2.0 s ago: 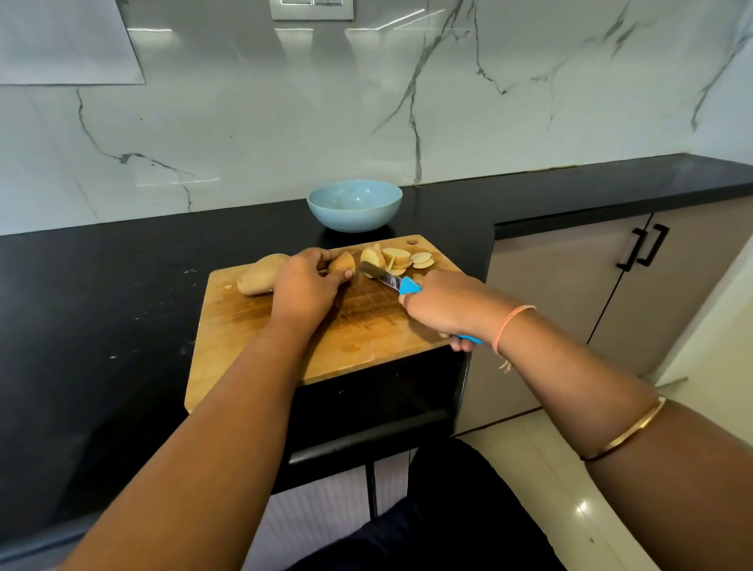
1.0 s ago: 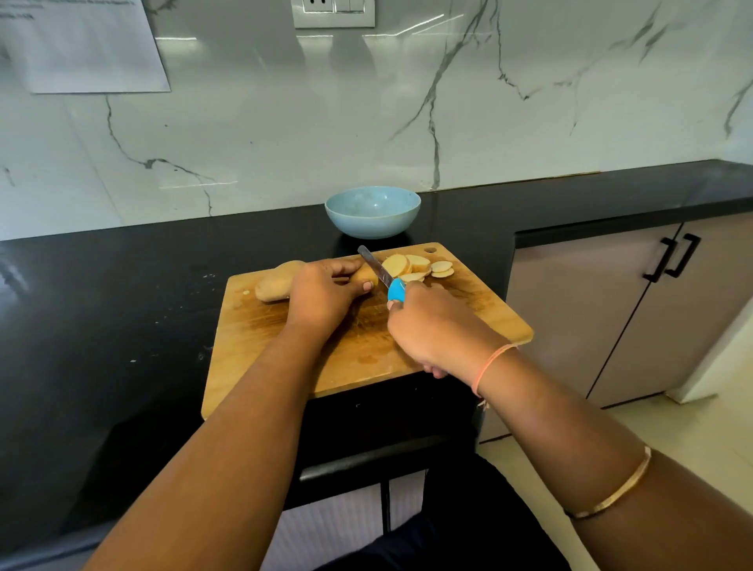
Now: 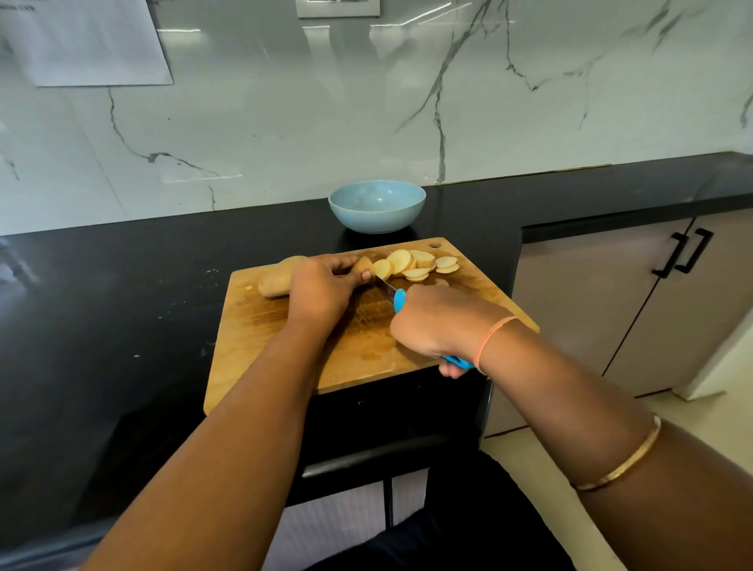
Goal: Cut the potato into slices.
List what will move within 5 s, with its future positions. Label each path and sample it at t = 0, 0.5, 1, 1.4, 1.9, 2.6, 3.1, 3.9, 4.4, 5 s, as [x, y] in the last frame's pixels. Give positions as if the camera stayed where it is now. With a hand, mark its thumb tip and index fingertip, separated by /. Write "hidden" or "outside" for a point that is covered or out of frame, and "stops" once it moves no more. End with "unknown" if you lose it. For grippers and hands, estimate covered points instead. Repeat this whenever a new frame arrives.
knife with blue handle: [401, 300] [417, 287] [393, 284] [384, 273] [406, 287] [391, 272] [401, 299] [390, 284] [384, 294] [395, 288]
left hand: [370, 265]/[359, 251] [369, 270]/[358, 252] [368, 271]/[355, 251] [367, 275]/[361, 258] [364, 268]/[356, 251] [369, 269]/[363, 255] [364, 262]/[357, 247] [364, 264]/[357, 252] [355, 257]/[350, 254] [361, 259]/[353, 244]
right hand: [404, 322]/[406, 303] [409, 296]/[424, 303] [390, 305]/[402, 301] [388, 290]/[390, 275] [398, 300]/[414, 303] [397, 290]/[398, 270] [402, 315]/[412, 305] [390, 307]/[393, 294] [389, 317]/[394, 305] [382, 294]/[395, 295]

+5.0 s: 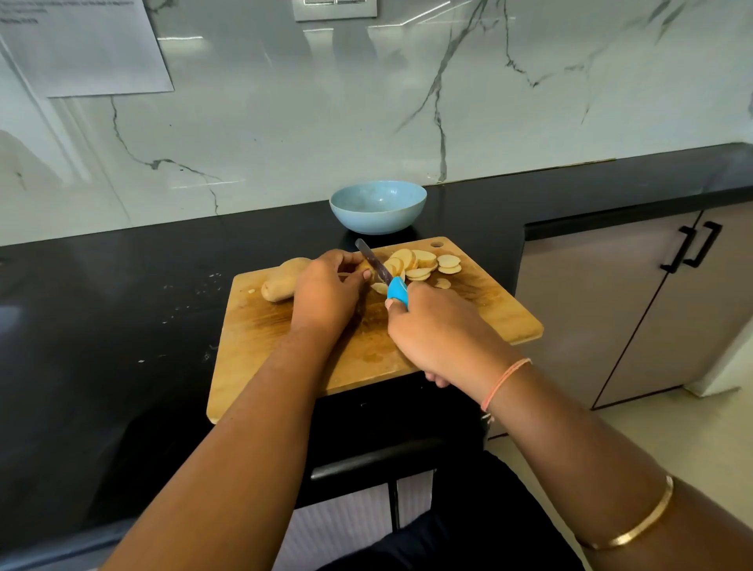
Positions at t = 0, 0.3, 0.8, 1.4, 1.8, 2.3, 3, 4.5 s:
knife with blue handle: [397, 290] [396, 287] [389, 281] [389, 283] [372, 279] [394, 271] [382, 272] [377, 282]
left hand: [363, 261]/[354, 246] [363, 261]/[357, 246] [362, 263]/[356, 248] [363, 264]/[357, 251] [348, 260]/[342, 251] [371, 266]/[369, 252] [362, 262]/[360, 251] [354, 260]/[352, 248]
right hand: [384, 296]/[397, 297] [383, 295]/[400, 301] [379, 295]/[392, 295] [383, 305]/[401, 305] [369, 300]/[378, 292] [392, 293]/[397, 299] [378, 306]/[385, 316] [375, 309]/[382, 318]

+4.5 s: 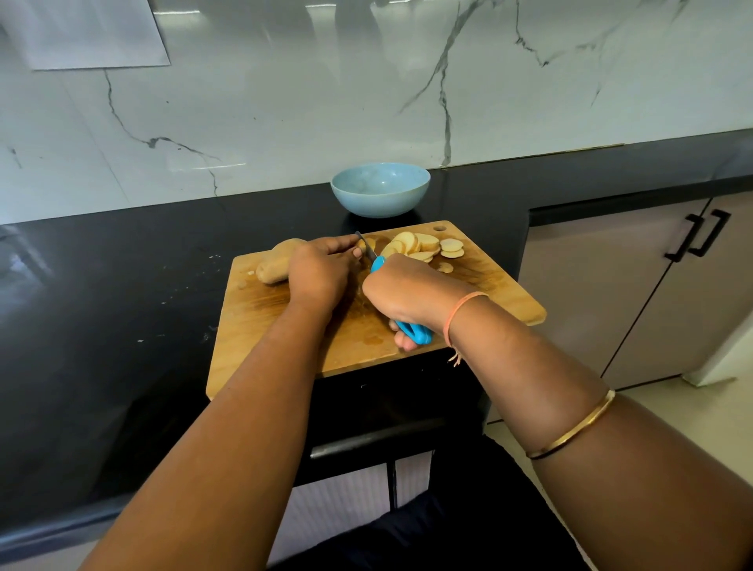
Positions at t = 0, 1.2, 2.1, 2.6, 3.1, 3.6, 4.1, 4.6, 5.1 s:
knife with blue handle: [379, 265] [409, 278] [477, 231] [462, 236] [443, 235] [398, 259] [402, 256] [393, 267] [383, 269]
partly sliced potato: [361, 248] [363, 256] [420, 259] [412, 251] stops
large oblong potato: [279, 261] [279, 261] [279, 261] [279, 261] [308, 254] [341, 264] stops
left hand: [356, 242]/[354, 230] [359, 247]/[357, 235] [432, 270]/[404, 225] [372, 235]/[367, 217] [339, 256]/[308, 231] [341, 243]/[349, 228] [354, 264]/[338, 230] [354, 262]/[336, 227] [349, 265]/[339, 228]
right hand: [377, 291]/[383, 301] [407, 286]/[422, 299] [468, 228]/[466, 259] [451, 235]/[455, 265] [431, 239]/[435, 265] [386, 259]/[393, 284] [387, 259]/[391, 274] [377, 269]/[383, 277] [365, 268]/[377, 281]

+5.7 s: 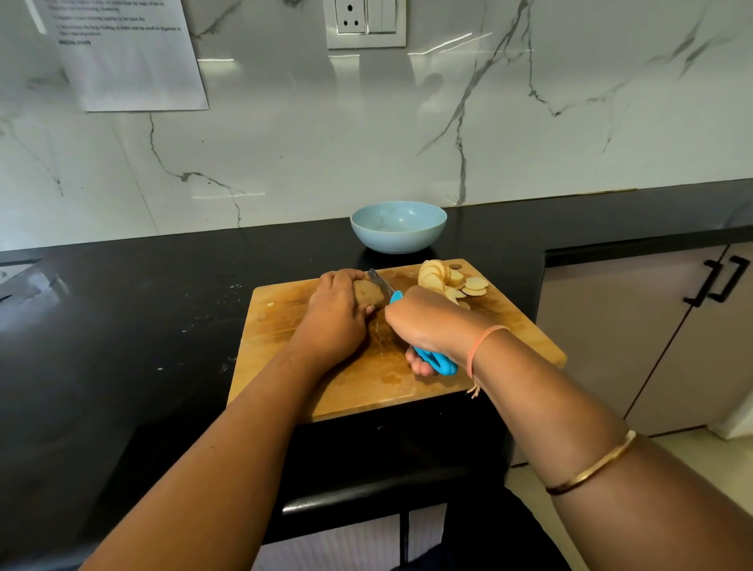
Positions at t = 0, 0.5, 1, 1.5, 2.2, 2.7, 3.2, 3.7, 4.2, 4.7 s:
knife with blue handle: [397, 300] [396, 296] [398, 314] [412, 324] [395, 299] [397, 322] [413, 306] [396, 294] [412, 330] [405, 307]
left hand: [370, 303]/[363, 268] [371, 302]/[364, 267] [369, 301]/[357, 267] [366, 301]/[347, 264] [366, 301]/[353, 265] [367, 294]/[346, 262] [378, 301]/[360, 265] stops
right hand: [388, 315]/[403, 328] [393, 307]/[399, 320] [395, 329]/[407, 343] [409, 336]/[420, 338] [388, 311]/[399, 319] [401, 343]/[411, 362] [404, 322]/[424, 345] [391, 312]/[398, 321] [413, 351]/[433, 362] [392, 319]/[409, 344]

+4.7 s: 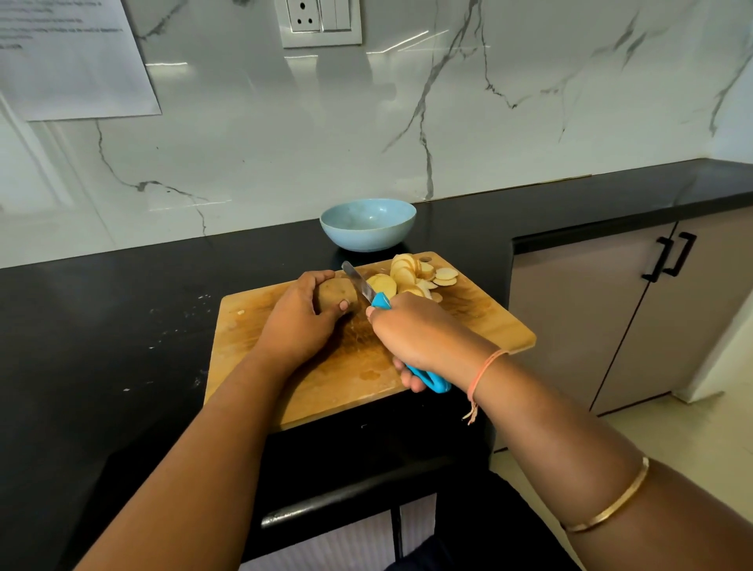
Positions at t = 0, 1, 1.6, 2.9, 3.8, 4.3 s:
knife with blue handle: [381, 303] [389, 324] [376, 302] [366, 296] [400, 323] [391, 301]
right hand: [369, 315]/[388, 339] [393, 345]/[391, 335] [367, 319]/[387, 340] [367, 322]/[372, 322] [399, 335]/[403, 324] [385, 312]/[386, 308]

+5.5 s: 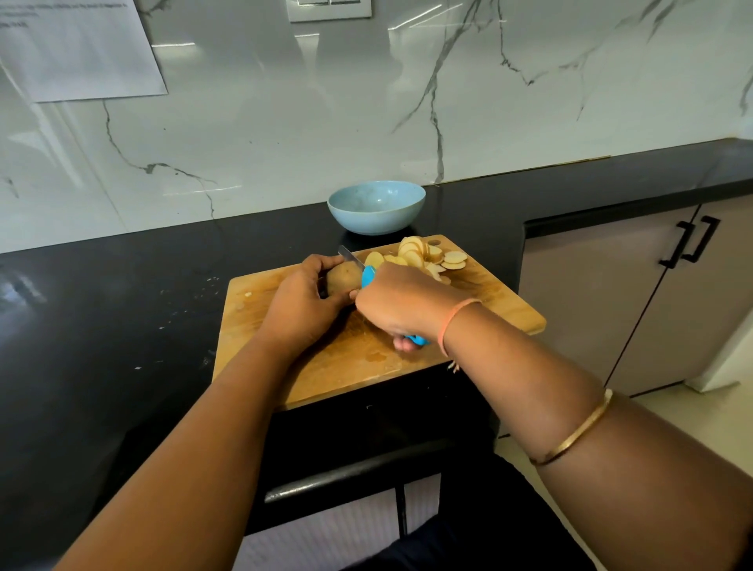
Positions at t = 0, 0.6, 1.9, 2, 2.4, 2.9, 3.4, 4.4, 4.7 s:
knife with blue handle: [368, 276] [396, 308] [360, 270] [361, 273] [362, 296] [406, 313] [388, 284] [373, 286] [365, 301]
left hand: [356, 287]/[341, 254] [351, 273]/[333, 253] [355, 291]/[335, 258] [353, 291]/[335, 258] [351, 280]/[336, 257] [348, 269]/[330, 253] [353, 281]/[341, 256] stops
right hand: [368, 301]/[373, 295] [402, 326]/[403, 315] [352, 291]/[376, 306] [359, 293]/[381, 306] [373, 322]/[370, 302] [412, 324]/[424, 322] [368, 290]/[379, 305] [359, 285]/[381, 334] [356, 292]/[370, 314]

